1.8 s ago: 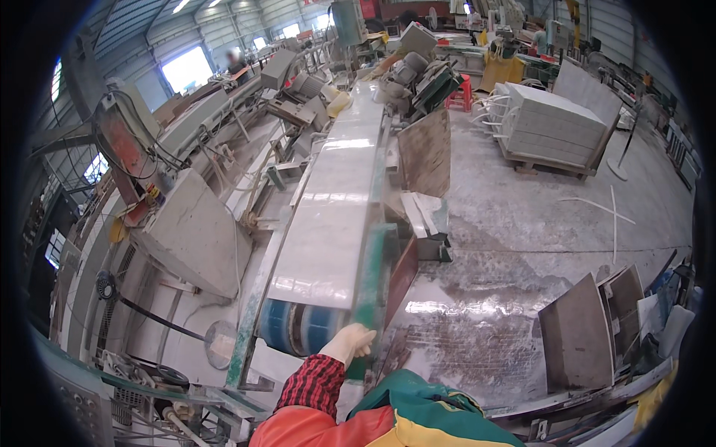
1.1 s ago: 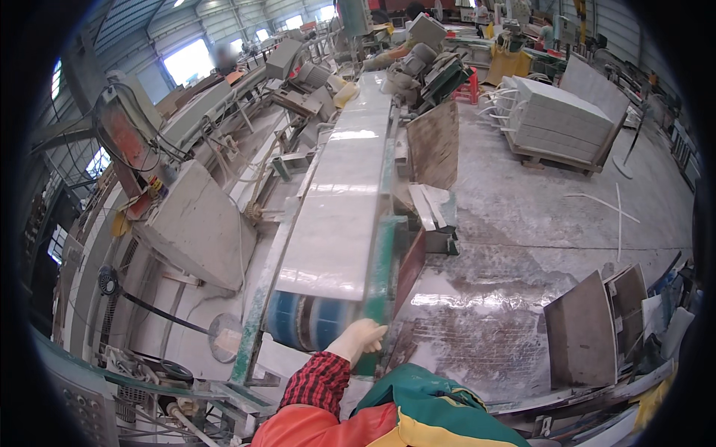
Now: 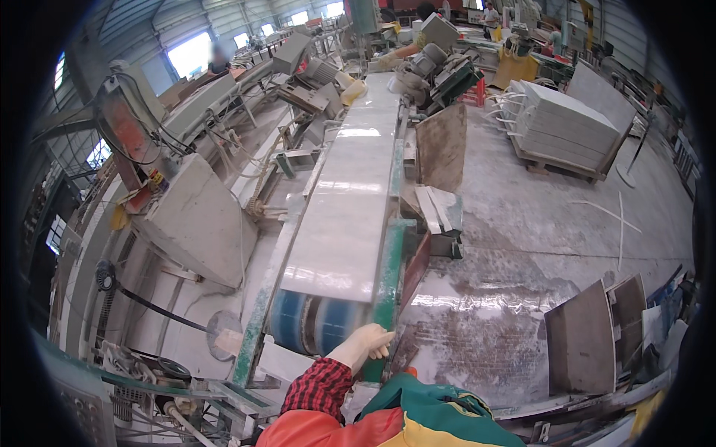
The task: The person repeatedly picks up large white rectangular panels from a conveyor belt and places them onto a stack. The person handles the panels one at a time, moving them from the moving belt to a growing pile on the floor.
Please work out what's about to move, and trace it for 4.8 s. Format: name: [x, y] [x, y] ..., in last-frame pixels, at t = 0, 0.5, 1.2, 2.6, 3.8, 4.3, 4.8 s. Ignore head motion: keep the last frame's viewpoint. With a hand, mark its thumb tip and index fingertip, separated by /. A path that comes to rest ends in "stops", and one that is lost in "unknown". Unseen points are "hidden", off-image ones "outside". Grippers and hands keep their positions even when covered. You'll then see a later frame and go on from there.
small white rectangular stone panel: hidden hidden [399, 306] [323, 306] [323, 298] stops
left hand: [393, 333]/[387, 347] [395, 333]/[387, 346] [403, 322]/[406, 313] [318, 313]/[318, 308] [319, 305]/[318, 303] stops
right hand: outside outside/[552, 441] [427, 357]/[426, 321] [492, 376]/[499, 362] [489, 381]/[496, 367] [491, 385]/[498, 371] [486, 386]/[493, 372]

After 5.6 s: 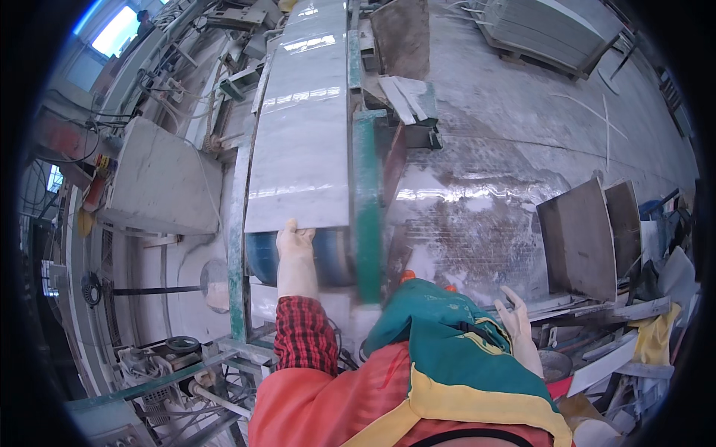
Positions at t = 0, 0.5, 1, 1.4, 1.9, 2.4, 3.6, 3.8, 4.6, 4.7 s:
small white rectangular stone panel: [298, 212] [296, 214] [291, 210] [296, 209] [296, 197] stops
small white rectangular stone panel: hidden hidden hidden hidden hidden hidden [373, 231] [324, 238] [298, 235] [298, 233]
left hand: [289, 220]/[293, 216] [292, 218]/[296, 214] [294, 214]/[303, 216] [296, 216]/[298, 221] [374, 236]/[372, 252] [379, 236]/[380, 253] [369, 234]/[370, 217] [310, 239]/[312, 224] [285, 242]/[289, 237] [286, 240]/[288, 235]
right hand: [498, 303]/[504, 288] [493, 304]/[498, 290] [507, 297]/[513, 284] [577, 348]/[593, 344] [572, 356]/[587, 354] [569, 357]/[586, 353] [424, 278]/[419, 236] [467, 267]/[474, 236] [502, 286]/[507, 271] [501, 285]/[505, 270]

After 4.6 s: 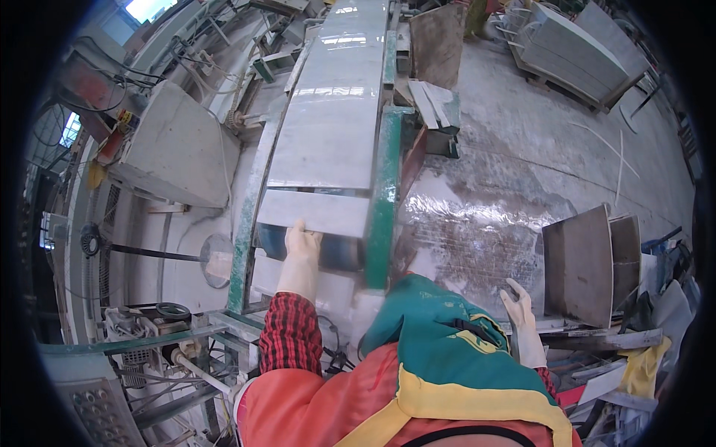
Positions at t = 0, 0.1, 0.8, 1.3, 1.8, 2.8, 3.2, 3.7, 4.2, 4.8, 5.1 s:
small white rectangular stone panel: [313, 212] [313, 210] [316, 203] [318, 199] [313, 199] [327, 182] stops
left hand: [298, 218]/[303, 214] [300, 216]/[302, 212] [300, 212]/[300, 209] [299, 208]/[300, 206] [296, 206]/[304, 215] [383, 241]/[374, 257] [382, 238]/[374, 257] [382, 237]/[376, 258] stops
right hand: [503, 294]/[509, 280] [502, 292]/[507, 279] [502, 299]/[508, 286] [500, 303]/[506, 292] [491, 301]/[497, 290] [577, 378]/[589, 386] [577, 381]/[581, 388] [571, 379]/[576, 385] stops

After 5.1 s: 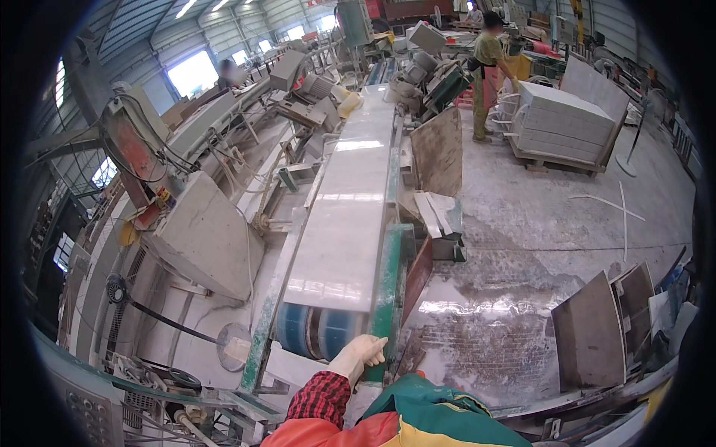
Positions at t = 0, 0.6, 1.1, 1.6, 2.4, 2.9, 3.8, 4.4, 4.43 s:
small white rectangular stone panel: hidden hidden hidden hidden [517, 336] [369, 320] [326, 310] stops
left hand: [385, 338]/[382, 357] [385, 338]/[382, 357] [385, 338]/[383, 357] [385, 338]/[383, 357] [437, 335]/[444, 338] [355, 324]/[362, 316] [314, 315]/[321, 314] [316, 312]/[315, 311] [316, 312]/[315, 311]
right hand: [578, 444]/[587, 445] [579, 444]/[590, 445] [579, 444]/[593, 444] [582, 443]/[598, 443] [502, 385]/[526, 352] [451, 355]/[456, 325] [492, 372]/[498, 357] [483, 373]/[488, 359] [483, 373]/[488, 359]

